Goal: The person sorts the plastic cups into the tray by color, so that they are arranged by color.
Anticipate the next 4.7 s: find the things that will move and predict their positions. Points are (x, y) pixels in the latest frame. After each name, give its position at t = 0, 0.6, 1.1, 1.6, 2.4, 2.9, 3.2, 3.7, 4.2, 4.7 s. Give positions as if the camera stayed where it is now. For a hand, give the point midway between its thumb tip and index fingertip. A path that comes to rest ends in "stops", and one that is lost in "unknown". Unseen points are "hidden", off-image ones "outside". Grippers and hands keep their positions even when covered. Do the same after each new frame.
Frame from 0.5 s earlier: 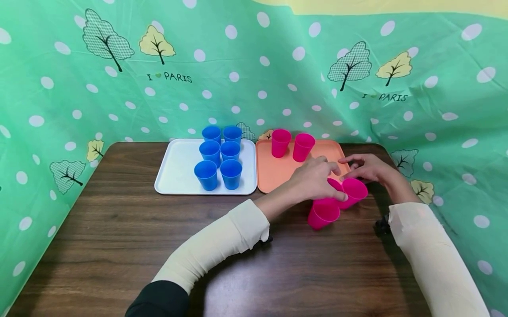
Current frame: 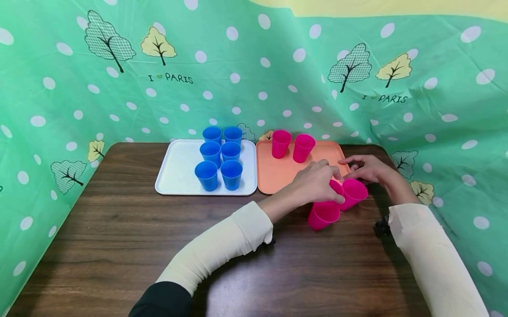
pink plastic cup: (331, 192) (330, 193) (329, 192) (327, 191) (323, 188) (316, 178) (308, 176) (297, 168) (292, 164) (290, 164)
left hand: (351, 193) (348, 194) (348, 191) (348, 189) (346, 184) (337, 174) (329, 170) (314, 164) (308, 161) (307, 159)

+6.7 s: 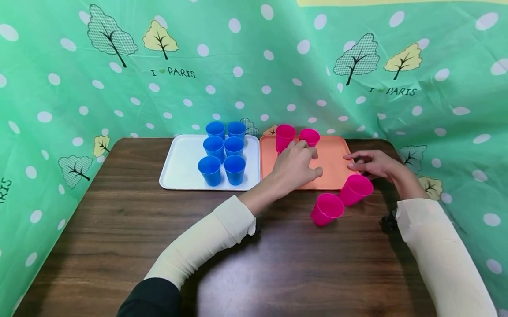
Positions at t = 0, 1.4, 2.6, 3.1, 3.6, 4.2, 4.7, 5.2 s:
pink plastic cup: (327, 210) (329, 210) (326, 192) (323, 178) (321, 167) (320, 163) stops
left hand: (326, 165) (347, 210) (344, 191) (340, 176) (337, 168) (334, 165) stops

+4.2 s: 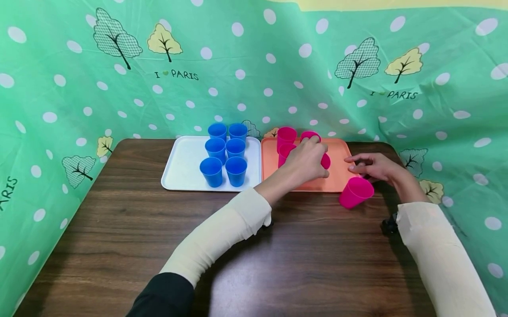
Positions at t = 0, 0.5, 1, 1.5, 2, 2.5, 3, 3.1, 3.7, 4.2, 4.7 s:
pink plastic cup: (321, 165) (321, 163) (321, 161) (317, 160) (314, 159) stops
left hand: (335, 167) (333, 166) (331, 165) (330, 165) (335, 165) (352, 172) (373, 183) (374, 184) (371, 190) stops

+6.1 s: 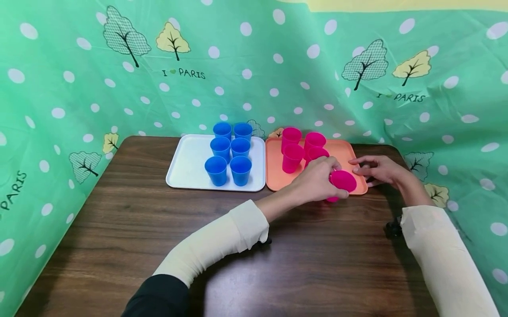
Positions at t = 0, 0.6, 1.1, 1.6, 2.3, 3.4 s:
pink plastic cup: (340, 186) (326, 177) (314, 173) (307, 174) stops
left hand: (354, 184) (337, 174) (324, 171) (318, 172) (315, 170) (294, 176)

